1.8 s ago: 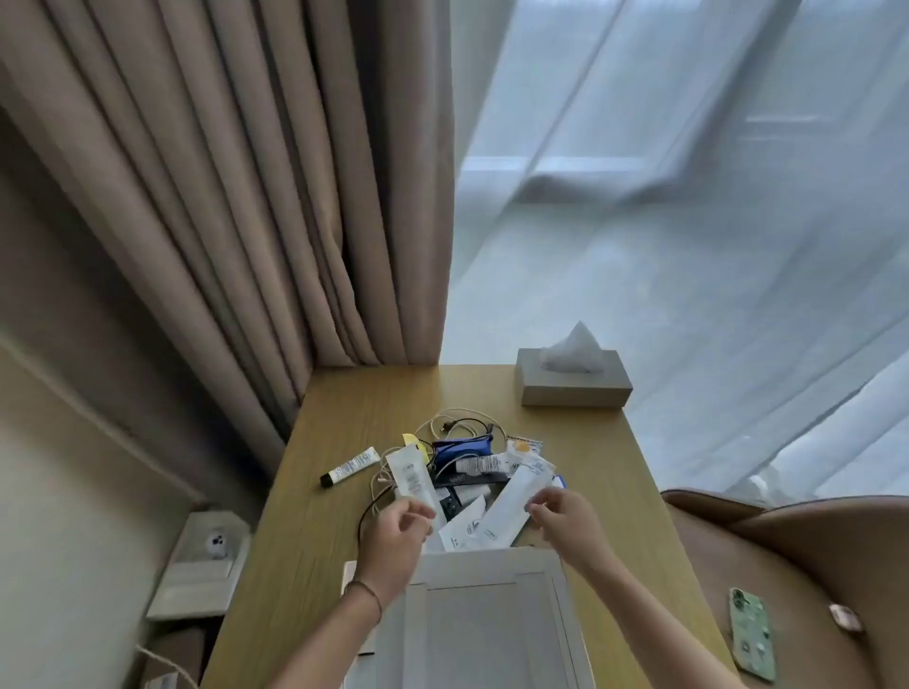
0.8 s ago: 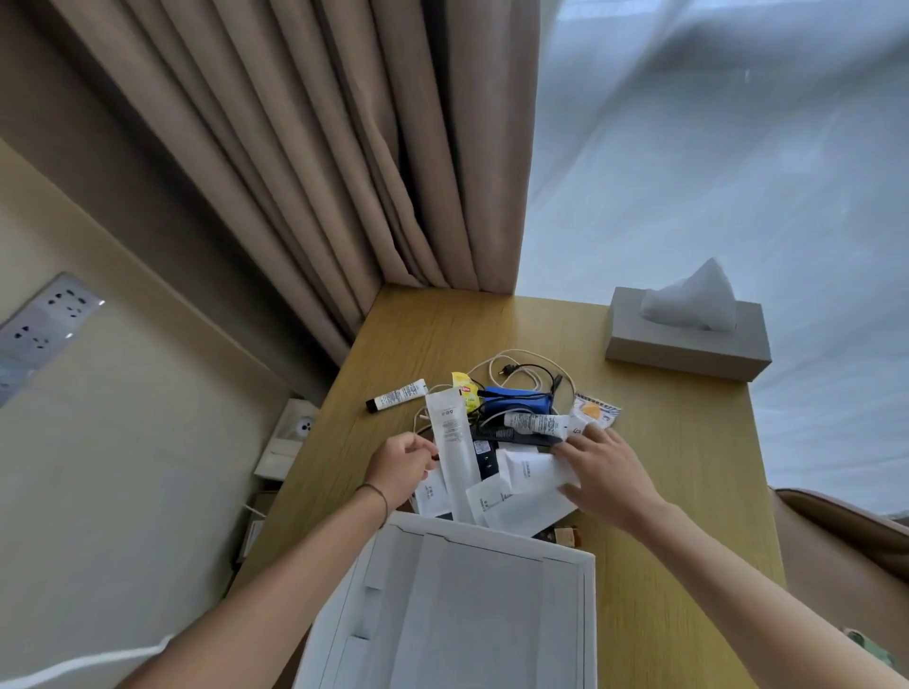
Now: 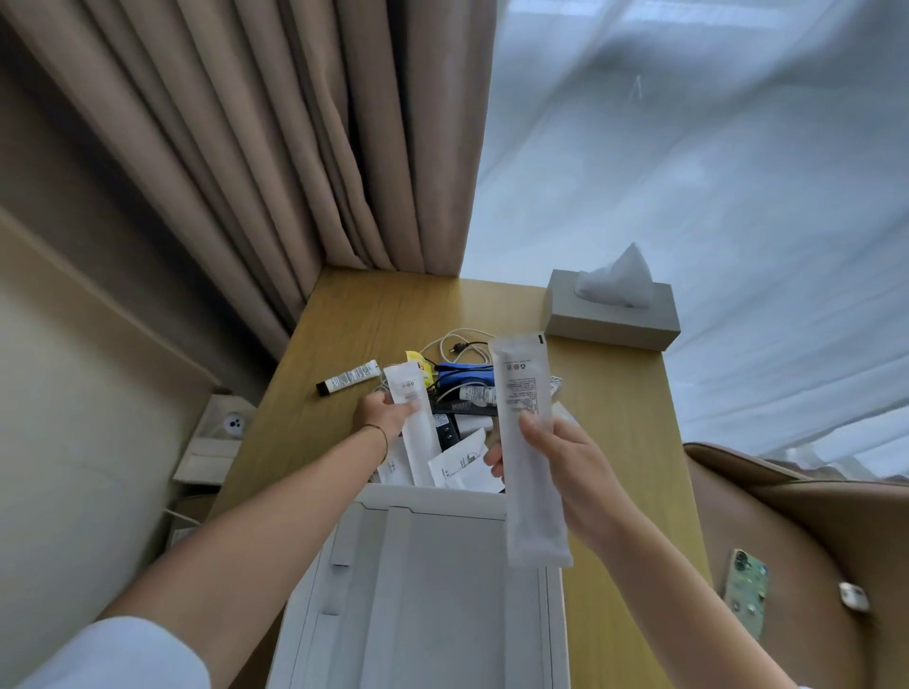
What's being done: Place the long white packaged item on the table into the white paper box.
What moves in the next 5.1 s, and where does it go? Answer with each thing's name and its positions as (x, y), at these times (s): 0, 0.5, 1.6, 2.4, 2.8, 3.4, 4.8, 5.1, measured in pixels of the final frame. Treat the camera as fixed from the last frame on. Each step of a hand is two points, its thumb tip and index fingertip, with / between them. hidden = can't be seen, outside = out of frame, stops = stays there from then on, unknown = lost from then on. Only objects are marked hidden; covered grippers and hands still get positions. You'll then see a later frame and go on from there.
long white sealed packet: (528, 449) (452, 544) (418, 608) hidden hidden (416, 621) stops
long white sealed packet: (415, 423) (357, 378) (306, 535) (453, 605) (449, 607) (441, 619) stops
long white packet with logo: (503, 466) (503, 466) (503, 466) (503, 466) (503, 466) (503, 466) (558, 421) (563, 463)
left hand: (420, 404)/(409, 405) (352, 357)/(348, 351) (300, 490)/(294, 476) (460, 561)/(453, 551) (448, 579)/(445, 564) (433, 558)/(440, 556) (442, 450)/(450, 441) (450, 455)/(448, 449)
right hand: (521, 414)/(498, 431) (448, 510)/(435, 500) (418, 585)/(440, 603) (502, 557)/(493, 569) (508, 536)/(498, 546) (526, 441)/(514, 444) (542, 414)/(551, 419) (549, 439)/(545, 438)

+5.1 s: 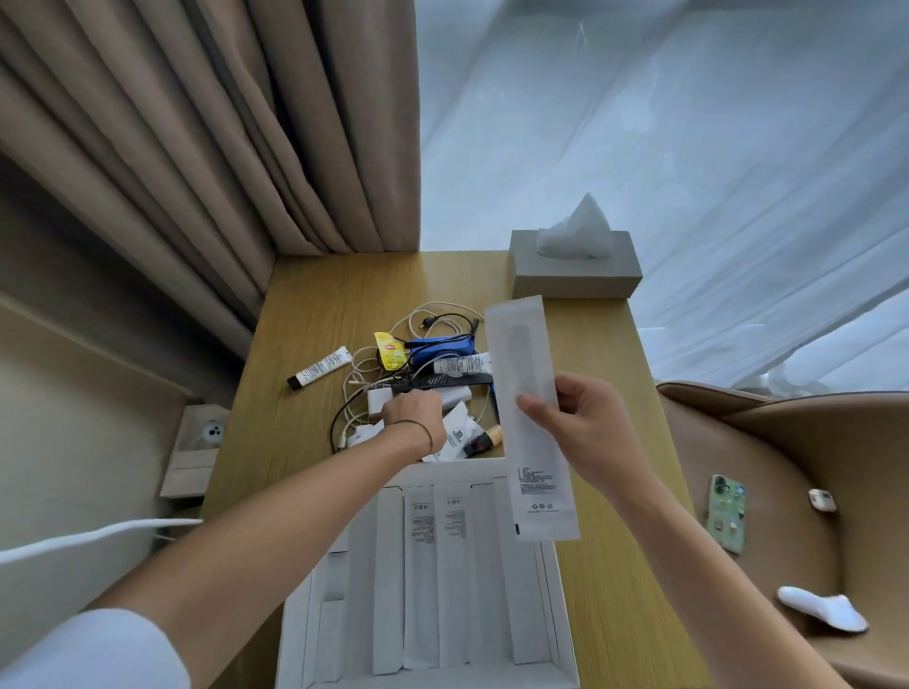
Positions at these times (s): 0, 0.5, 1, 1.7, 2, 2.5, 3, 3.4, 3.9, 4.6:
long white packet with logo: (530, 419) (492, 517) (476, 543) (484, 568) (490, 576) (486, 567) stops
small white sachet: (457, 430) (455, 416) (408, 407) (386, 461) (394, 503) (398, 538) (405, 564) (443, 605) (464, 624) (446, 618)
left hand: (430, 429)/(429, 423) (440, 415)/(438, 419) (388, 421)/(375, 433) (366, 474)/(350, 488) (373, 496)/(356, 513) (379, 521)/(363, 537) (393, 542)/(384, 548) (416, 572)/(427, 580) (433, 591)/(433, 593) (399, 443)/(407, 443)
right hand: (520, 398)/(516, 398) (487, 479)/(487, 496) (478, 529)/(489, 559) (497, 557)/(489, 555) (484, 554)/(475, 557) (476, 558)/(470, 568) (488, 564)/(482, 566) (482, 522)/(490, 547) (486, 529)/(498, 557) (463, 442)/(467, 454)

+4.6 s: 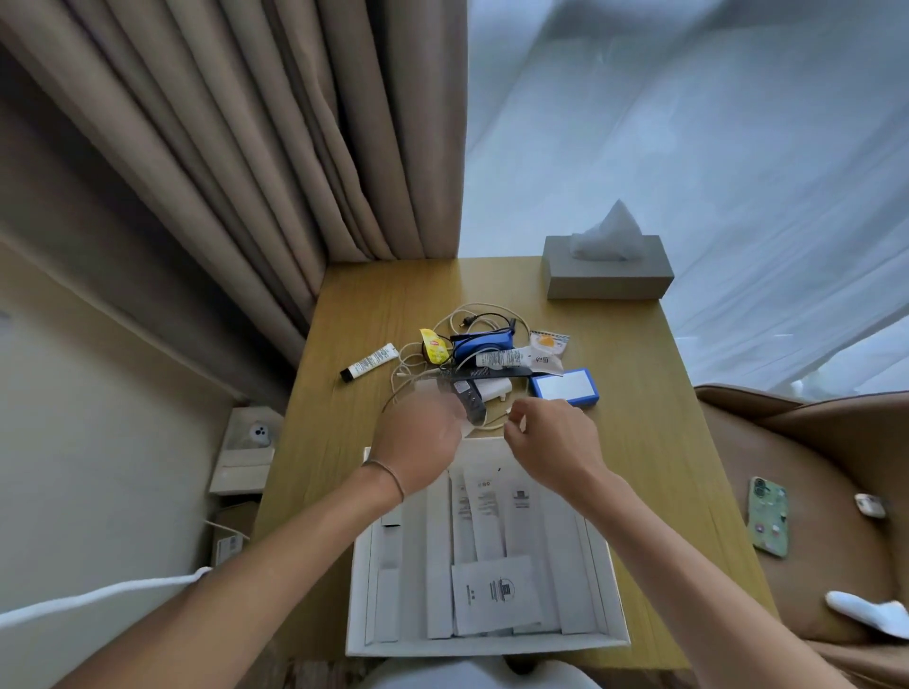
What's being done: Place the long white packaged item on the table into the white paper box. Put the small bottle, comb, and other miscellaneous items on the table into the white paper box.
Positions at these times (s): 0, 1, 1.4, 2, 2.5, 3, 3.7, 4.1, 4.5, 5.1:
small white sachet: hidden (450, 428) (435, 394) (417, 410) (470, 481) (483, 510) (486, 518) (481, 518) (476, 510) (476, 510)
white tube with black cap: (504, 358) (504, 358) (504, 358) (494, 368) (513, 365) (545, 473) (518, 517) (521, 521) (507, 525) (512, 504)
left hand: (455, 416)/(461, 418) (447, 422)/(441, 415) (434, 384)/(423, 385) (413, 402)/(408, 390) (464, 468)/(457, 445) (481, 501)/(479, 482) (472, 509)/(474, 475) (453, 499)/(464, 473) (453, 482)/(465, 464) (465, 391)/(479, 381)
right hand: (513, 417)/(516, 430) (533, 394)/(533, 404) (515, 365)/(506, 362) (508, 377)/(505, 364) (515, 375)/(524, 375) (526, 457)/(537, 472) (519, 494)/(519, 476) (528, 499)/(519, 475) (517, 480)/(512, 476) (534, 373)/(523, 376)

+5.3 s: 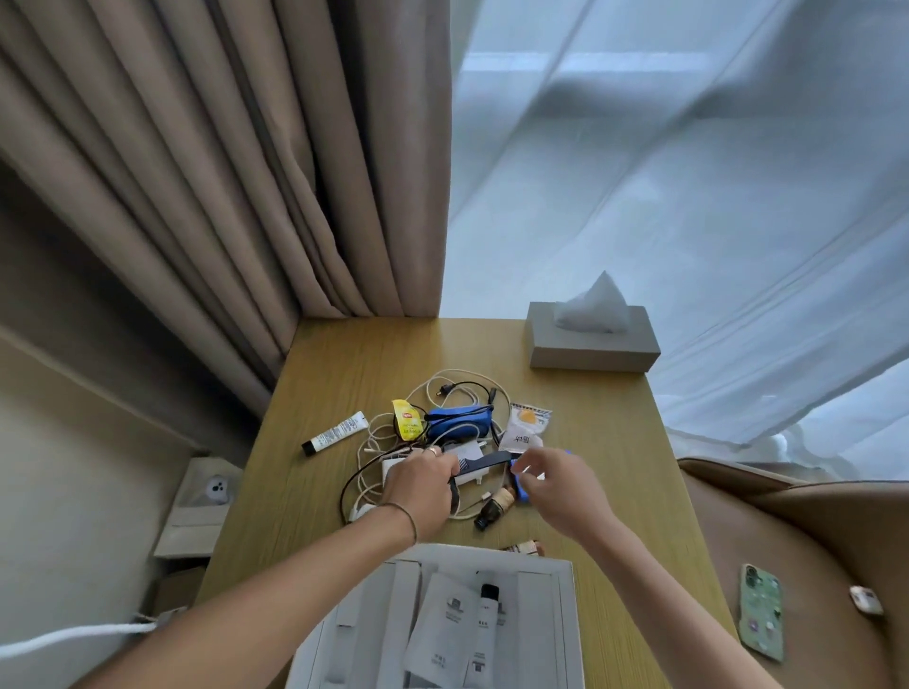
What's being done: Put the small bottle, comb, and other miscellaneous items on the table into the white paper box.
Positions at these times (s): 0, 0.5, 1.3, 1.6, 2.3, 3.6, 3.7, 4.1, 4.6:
black comb: (483, 462) (482, 454) (425, 478) (396, 509) (298, 570) (508, 662) stops
small amber bottle: (494, 509) (494, 509) (489, 503) (470, 489) (360, 618) (380, 598) stops
left hand: (444, 475)/(457, 465) (457, 460)/(463, 451) (409, 497)/(411, 534) (377, 526)/(375, 580) (261, 608)/(284, 637) (490, 668)/(489, 680) (494, 666)/(488, 685) (500, 608)/(500, 621) (468, 517)/(479, 523)
right hand: (523, 470)/(512, 469) (527, 496)/(507, 489) (498, 508)/(484, 491) (465, 503)/(471, 489) (348, 616)/(366, 639) (526, 605)/(523, 625) (525, 599)/(520, 621) (548, 530)/(540, 540) (542, 535)/(524, 525)

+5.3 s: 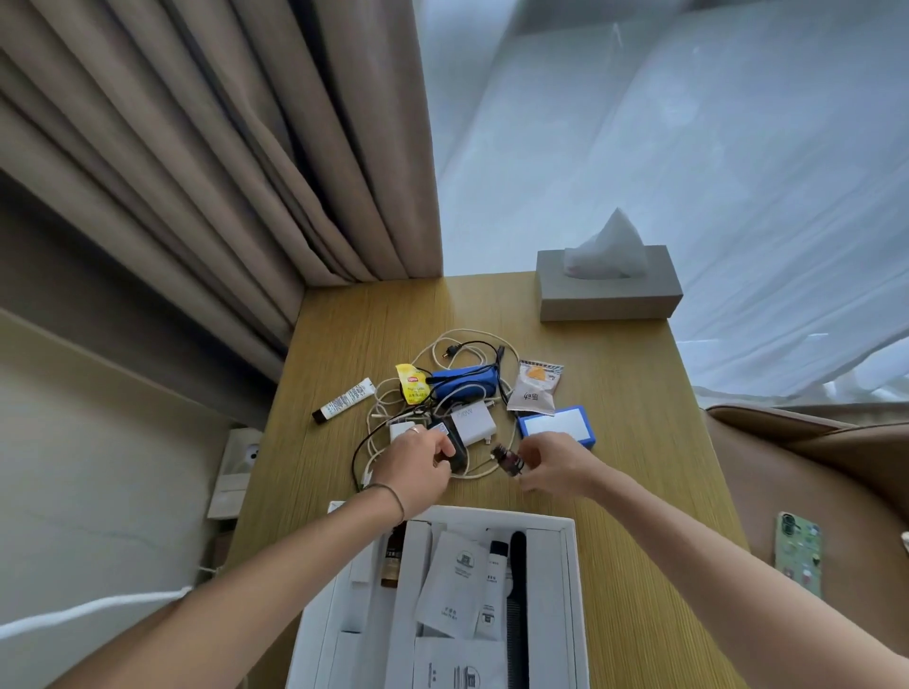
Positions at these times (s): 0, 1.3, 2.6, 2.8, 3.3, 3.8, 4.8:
small amber bottle: (510, 460) (557, 471) (431, 558) stops
large white charger: (473, 422) (490, 422) (374, 608) (391, 616) (384, 618) (374, 654) (376, 624)
left hand: (444, 457)/(453, 452) (496, 432)/(492, 389) (383, 636)/(375, 572) (400, 633)/(392, 560) (393, 626)/(387, 557) (301, 569)/(309, 534) (316, 502)/(330, 480)
right hand: (520, 484)/(521, 471) (544, 461)/(546, 480) (435, 557)/(437, 560) (450, 568)/(444, 562) (391, 615)/(399, 635) (374, 640)/(397, 649) (357, 547)/(385, 576)

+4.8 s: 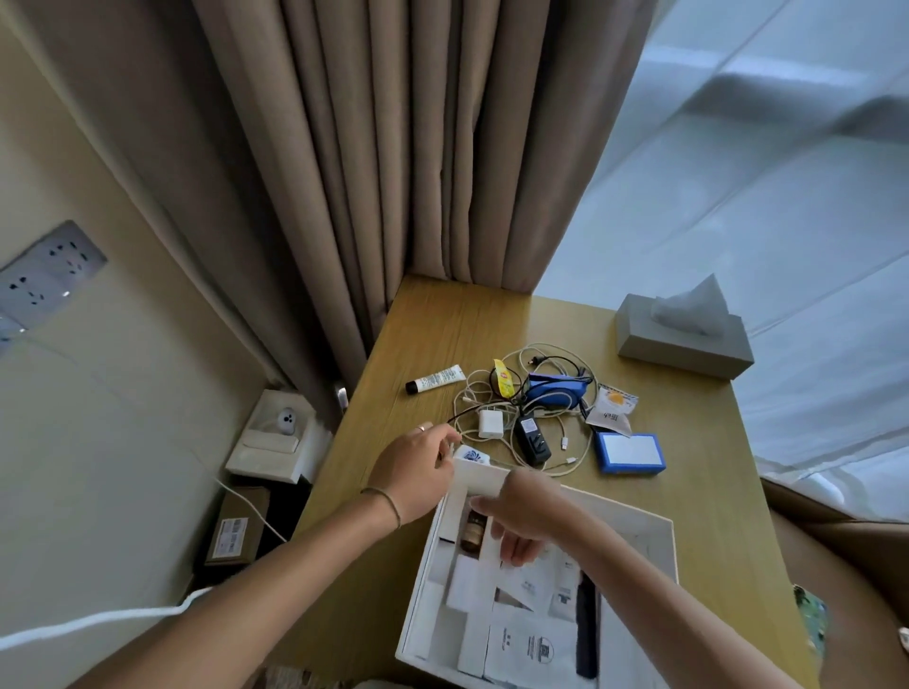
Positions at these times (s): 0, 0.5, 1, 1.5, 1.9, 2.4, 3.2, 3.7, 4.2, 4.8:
small white charger cube: (491, 423) (491, 423) (499, 417) (460, 398) (414, 417) (456, 529) hidden hidden hidden (454, 637)
white charger with blue pattern: (472, 456) (472, 456) (472, 456) (472, 456) (458, 459) (470, 417) (548, 586) (511, 637) (511, 635) (514, 630)
left hand: (447, 452)/(460, 437) (470, 419)/(494, 416) (489, 417)/(499, 414) (472, 412)/(456, 398) (426, 419)/(418, 408) (475, 543)/(457, 514) (453, 617)/(468, 591) (453, 633)/(462, 601) (483, 592)/(480, 582) (537, 509)/(548, 500)
right hand: (473, 501)/(495, 533) (536, 429)/(535, 442) (523, 443)/(517, 455) (478, 460)/(481, 450) (470, 461)/(474, 456) (454, 422)/(464, 422) (533, 591)/(538, 589) (497, 638)/(530, 656) (502, 629)/(531, 654) (543, 502)/(554, 518)

